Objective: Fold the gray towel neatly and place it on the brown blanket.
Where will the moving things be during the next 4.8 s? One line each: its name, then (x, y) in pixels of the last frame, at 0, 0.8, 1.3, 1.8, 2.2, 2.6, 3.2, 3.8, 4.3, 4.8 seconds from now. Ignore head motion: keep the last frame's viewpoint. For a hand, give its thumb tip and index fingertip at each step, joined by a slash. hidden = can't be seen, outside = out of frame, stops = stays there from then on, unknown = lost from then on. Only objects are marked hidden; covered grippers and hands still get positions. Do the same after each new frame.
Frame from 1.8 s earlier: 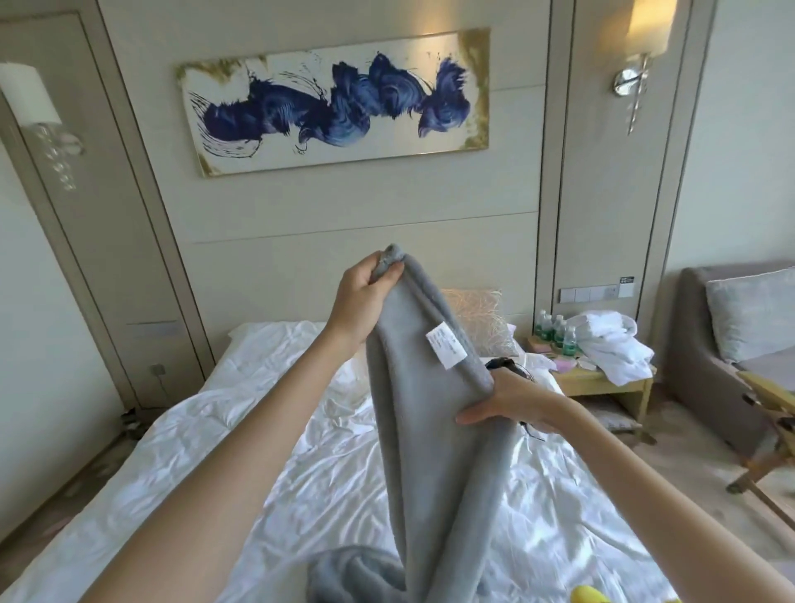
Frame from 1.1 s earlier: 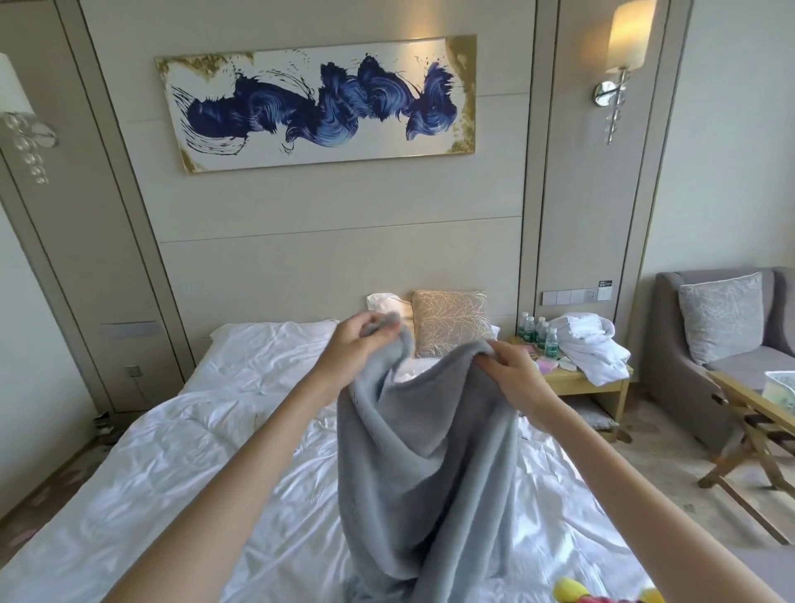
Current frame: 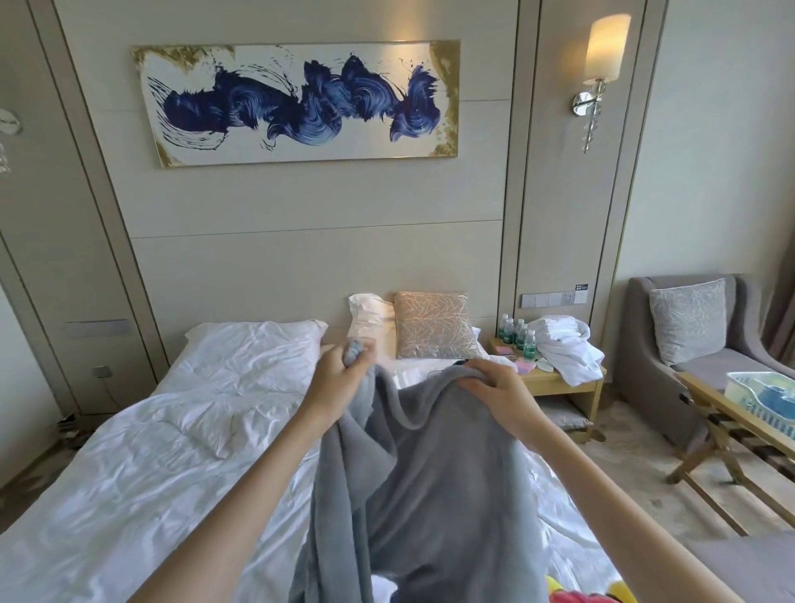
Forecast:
gray towel: (429, 485) (406, 478) (378, 458) (390, 501) (432, 489) (424, 492) (385, 472) (370, 487) (394, 509) (390, 512)
left hand: (373, 346)/(373, 353) (335, 340)/(335, 352) (294, 337)/(289, 356) (364, 362)/(356, 366) (390, 381)/(394, 373) (413, 384)/(404, 363) (332, 338)/(351, 332) (287, 367)/(297, 360) (396, 418)/(380, 414) (388, 407)/(374, 406)
right hand: (463, 380)/(459, 385) (452, 444)/(475, 450) (476, 394)/(470, 384) (427, 388)/(398, 356) (415, 372)/(437, 371) (414, 368)/(439, 369) (411, 448)/(422, 439) (444, 439)/(471, 431) (397, 402)/(422, 406) (422, 420)/(425, 421)

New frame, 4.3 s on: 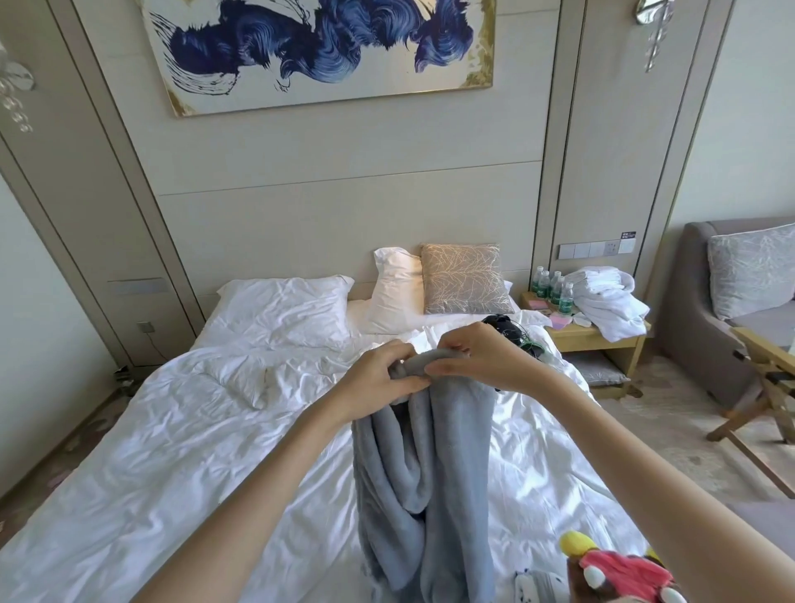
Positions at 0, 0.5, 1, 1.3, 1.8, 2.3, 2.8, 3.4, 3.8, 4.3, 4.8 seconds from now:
gray towel: (425, 479) (420, 481) (418, 485) (412, 504) (390, 517) (386, 563) outside outside outside (359, 563) outside
left hand: (426, 382)/(408, 378) (416, 370)/(402, 369) (396, 390)/(373, 389) (384, 401)/(362, 398) (363, 424)/(339, 418) (333, 409)/(327, 417) (364, 466)/(358, 446) (380, 455)/(373, 425) (366, 460)/(363, 423) (305, 430)/(309, 410) (229, 485)/(254, 458)
right hand: (426, 365)/(455, 371) (455, 384)/(458, 386) (512, 370)/(495, 369) (504, 385)/(470, 392) (456, 409)/(460, 412) (470, 410)/(476, 421) (405, 468)/(402, 468) (385, 449)/(390, 450) (383, 448)/(393, 451) (429, 480)/(458, 476) (442, 534)/(452, 506)

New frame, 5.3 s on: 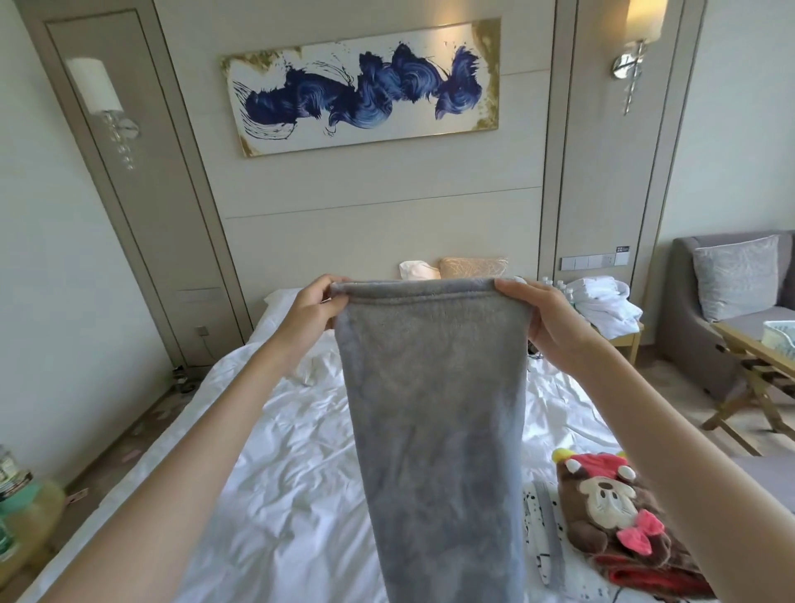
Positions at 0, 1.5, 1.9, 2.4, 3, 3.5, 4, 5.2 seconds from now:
gray towel: (437, 435) (431, 471) (439, 540) (441, 520) (445, 521) (444, 520) (443, 546) (444, 501)
left hand: (344, 295)/(358, 288) (383, 516)/(397, 513) outside (390, 592)/(402, 581) (415, 551)/(401, 548) (415, 556)/(407, 572) (403, 591)/(396, 602) (422, 483)/(423, 482)
right hand: (496, 282)/(489, 291) (488, 521)/(487, 516) outside outside/(502, 602) (483, 566)/(491, 569) (482, 577)/(498, 587) outside (470, 505)/(482, 512)

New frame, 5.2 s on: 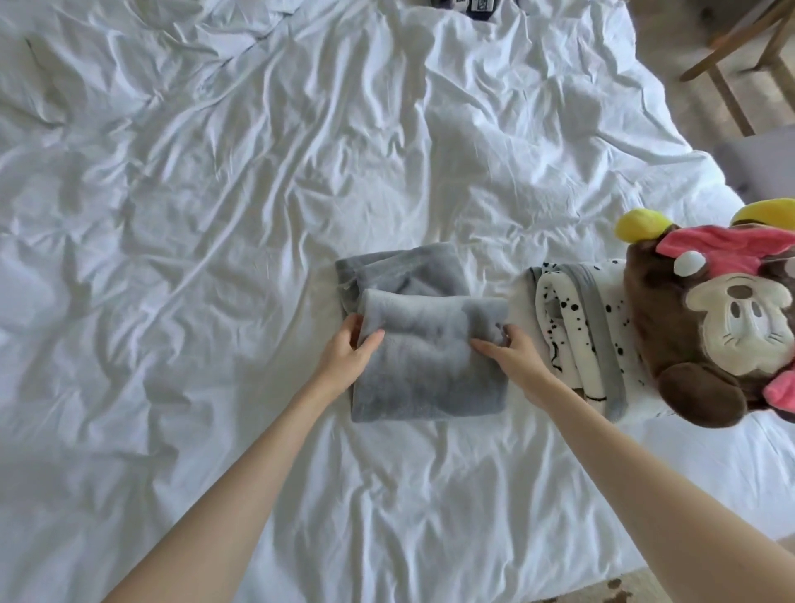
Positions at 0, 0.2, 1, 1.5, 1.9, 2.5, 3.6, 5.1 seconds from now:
gray towel: (425, 342) (418, 325) (420, 328) (424, 334) (435, 326) (566, 271) outside outside
left hand: (382, 329)/(380, 319) (358, 299)/(355, 299) (418, 273)/(392, 241) (397, 285)/(370, 288) (387, 325)/(363, 331) (489, 271)/(465, 246) outside (775, 266)/(758, 221)
right hand: (470, 340)/(485, 335) (466, 288)/(478, 289) (471, 353)/(494, 366) (480, 331)/(489, 334) (478, 318)/(494, 330) (637, 280)/(648, 253) outside outside

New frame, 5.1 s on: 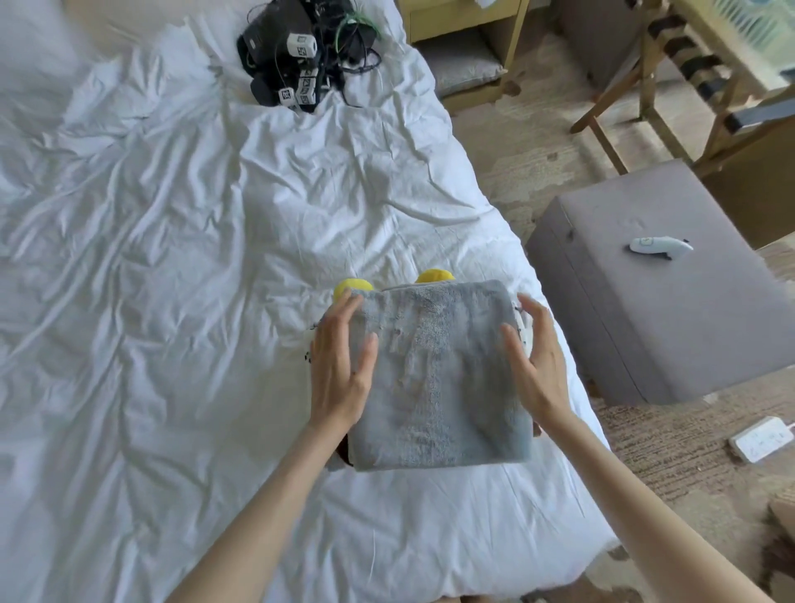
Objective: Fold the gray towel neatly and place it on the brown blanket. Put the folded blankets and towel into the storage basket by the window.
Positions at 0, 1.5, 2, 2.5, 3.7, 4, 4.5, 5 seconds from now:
gray towel: (437, 375) (431, 328) (601, 250) outside outside outside outside outside
brown Minnie Mouse blanket: (422, 281) (421, 428) (396, 286) outside outside outside outside outside
white spotted blanket with gray trim: (317, 367) (312, 313) (422, 170) outside outside outside outside outside
left hand: (371, 332)/(358, 294) (321, 319)/(320, 328) (433, 182)/(437, 198) outside outside outside outside outside
right hand: (506, 325)/(519, 295) (525, 311)/(501, 328) outside/(747, 284) unknown

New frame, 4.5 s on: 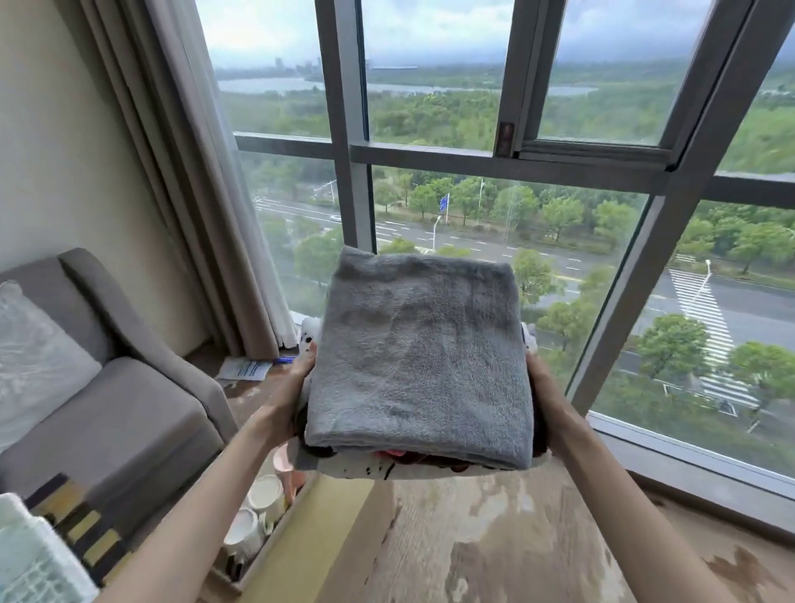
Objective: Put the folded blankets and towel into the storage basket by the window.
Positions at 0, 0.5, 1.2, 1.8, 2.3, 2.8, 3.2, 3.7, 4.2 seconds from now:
gray towel: (420, 357) (408, 244) (389, 229) (363, 283) (365, 340) (363, 348) (366, 357) (364, 369) (364, 368)
brown Minnie Mouse blanket: (416, 458) (402, 296) (435, 236) (372, 247) (379, 308) (372, 319) (368, 325) stops
white spotted blanket with gray trim: (373, 465) (386, 318) (333, 233) (321, 278) (334, 332) (341, 340) (345, 352) stops
left hand: (321, 343)/(348, 356) (351, 231)/(367, 248) (345, 217)/(346, 219) (323, 276)/(324, 284) (333, 316)/(332, 328) (338, 320)/(341, 335) (359, 339)/(356, 339) (360, 358)/(361, 355) (364, 355)/(366, 349)
right hand: (509, 341)/(490, 359) (463, 232)/(453, 250) (425, 216)/(423, 234) (390, 269)/(387, 281) (392, 342)/(393, 341) (383, 355)/(389, 357) (378, 358)/(385, 355) (376, 356)/(378, 353) (361, 366)/(371, 356)

